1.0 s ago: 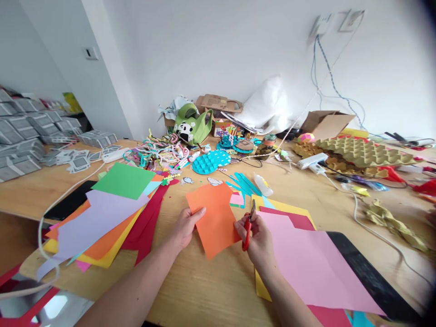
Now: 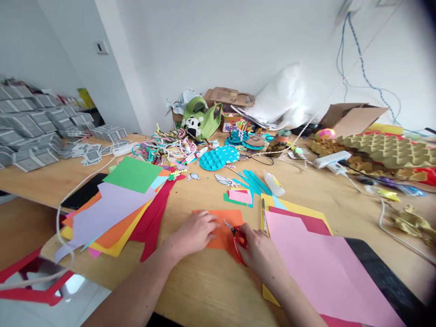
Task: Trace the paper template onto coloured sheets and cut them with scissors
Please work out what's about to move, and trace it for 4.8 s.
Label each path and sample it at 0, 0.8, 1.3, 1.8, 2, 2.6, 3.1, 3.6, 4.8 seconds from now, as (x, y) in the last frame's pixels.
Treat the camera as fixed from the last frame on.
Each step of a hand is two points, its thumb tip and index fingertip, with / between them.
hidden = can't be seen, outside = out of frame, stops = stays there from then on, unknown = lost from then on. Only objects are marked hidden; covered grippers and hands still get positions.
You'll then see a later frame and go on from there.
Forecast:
red-handled scissors: (238, 242) (251, 235) (253, 231) (253, 233) (268, 227) (258, 228) (249, 233) stops
small paper fish template: (194, 176) (196, 176) (191, 172) (212, 212) (228, 218) (230, 219) (231, 225) (230, 222) (235, 219)
left hand: (215, 232)/(222, 227) (197, 176)/(197, 171) (193, 175)/(194, 170) (207, 215)/(214, 200) (221, 220)/(228, 208) (227, 247)/(230, 222) (228, 251)/(231, 232) (230, 249)/(231, 231) (229, 248)/(231, 228)
right hand: (240, 236)/(240, 237) (249, 229)/(252, 231) (250, 226)/(253, 227) (249, 225)/(253, 229) (260, 217)/(266, 221) (255, 222)/(258, 222) (249, 229)/(249, 227) stops

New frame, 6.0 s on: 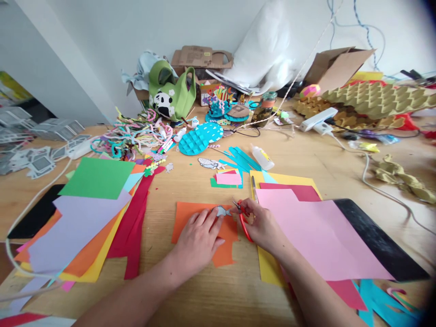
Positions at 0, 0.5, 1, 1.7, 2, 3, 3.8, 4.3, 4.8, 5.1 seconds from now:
red-handled scissors: (243, 219) (241, 221) (243, 225) (229, 279) (230, 274) stops
white pen with black tip: (253, 189) (253, 189) (253, 189) (253, 189) (253, 189) (258, 181) (241, 189) (242, 190) (242, 192) (239, 199)
right hand: (240, 216)/(240, 215) (240, 218)/(238, 216) (241, 225)/(245, 228) (228, 269)/(228, 268) (251, 210)/(247, 202) (249, 179)/(245, 182) (237, 190)/(233, 187) (237, 189)/(234, 187) (236, 192)/(228, 187) (224, 195)/(227, 198)

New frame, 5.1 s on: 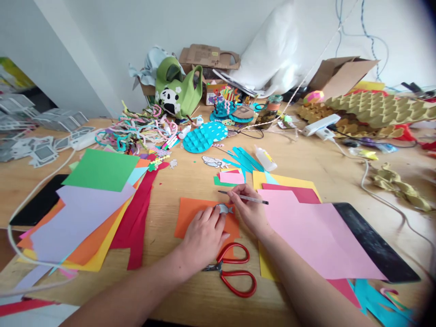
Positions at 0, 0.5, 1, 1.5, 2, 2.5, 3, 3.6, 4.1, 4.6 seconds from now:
white pen with black tip: (244, 197) (231, 191) (230, 191) (230, 192) (231, 191) (232, 191) stops
right hand: (229, 192)/(231, 195) (225, 193)/(223, 198) (222, 195)/(221, 199) (222, 195)/(221, 200) (224, 194)/(223, 198) (226, 193)/(225, 198) (227, 192)/(226, 197) (228, 193)/(228, 196) stops

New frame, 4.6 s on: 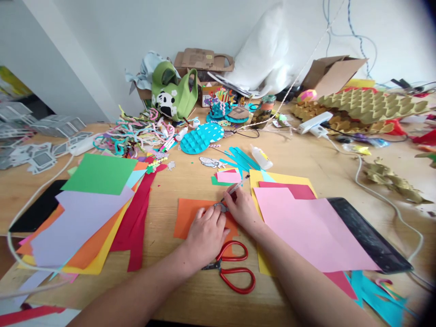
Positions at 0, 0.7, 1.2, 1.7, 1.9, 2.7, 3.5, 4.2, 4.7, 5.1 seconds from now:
white pen with black tip: (232, 190) (234, 189) (235, 190) (235, 190) (235, 190) (238, 192) (237, 192) (243, 193) stops
right hand: (227, 194)/(227, 194) (228, 194)/(229, 195) (229, 195)/(229, 195) (229, 195)/(230, 196) (229, 195)/(229, 197) (231, 197)/(233, 202) (230, 199)/(232, 203) (233, 199)/(235, 203) (236, 197)/(238, 202) (237, 197)/(240, 202)

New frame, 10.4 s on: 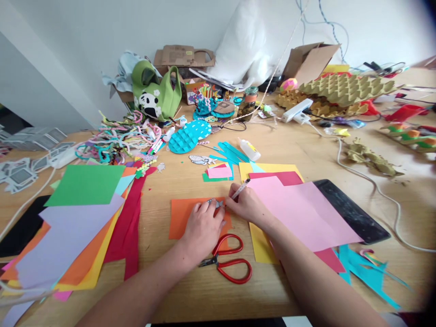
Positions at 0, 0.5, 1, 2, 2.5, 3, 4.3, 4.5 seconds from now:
white pen with black tip: (238, 192) (243, 189) (233, 186) (215, 183) (215, 184) (214, 185) (211, 187) (211, 188)
left hand: (223, 220)/(223, 208) (223, 220)/(224, 208) (228, 225)/(222, 205) (225, 225)/(217, 220) (225, 226)/(217, 218) (223, 225)/(218, 219) (220, 227)/(218, 225) (221, 226)/(218, 225)
right hand: (230, 200)/(232, 200) (231, 194)/(234, 197) (218, 191)/(222, 194) (208, 189)/(210, 194) (208, 191)/(209, 195) (207, 192)/(209, 198) stops

